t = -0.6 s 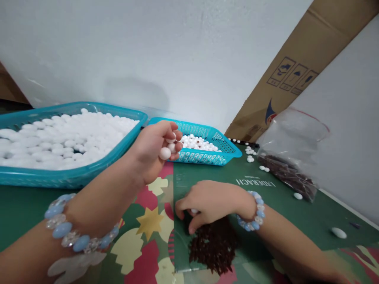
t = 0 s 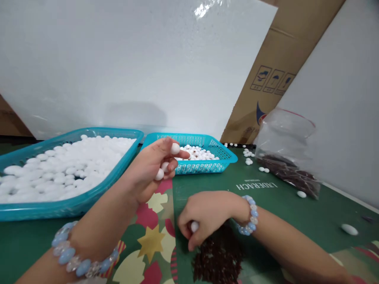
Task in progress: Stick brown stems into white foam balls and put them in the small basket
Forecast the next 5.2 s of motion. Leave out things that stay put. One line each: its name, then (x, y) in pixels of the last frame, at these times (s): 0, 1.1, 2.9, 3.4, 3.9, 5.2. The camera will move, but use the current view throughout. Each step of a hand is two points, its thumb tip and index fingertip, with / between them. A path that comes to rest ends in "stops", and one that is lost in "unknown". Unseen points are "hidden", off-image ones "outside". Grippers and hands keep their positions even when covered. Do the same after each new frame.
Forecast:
white foam ball: (175, 148) (190, 157) (171, 149) (167, 150) (144, 54) (208, 116)
small bunch of white foam balls: (160, 173) (162, 183) (149, 178) (147, 178) (138, 88) (192, 132)
white foam ball: (195, 226) (214, 181) hidden hidden hidden (240, 123)
left hand: (172, 137)/(175, 152) (194, 157)/(199, 149) (174, 138)/(171, 134) (175, 138)/(169, 138) (160, 59)/(139, 40) (210, 113)/(212, 112)
right hand: (190, 251)/(191, 243) (204, 194)/(202, 201) unknown

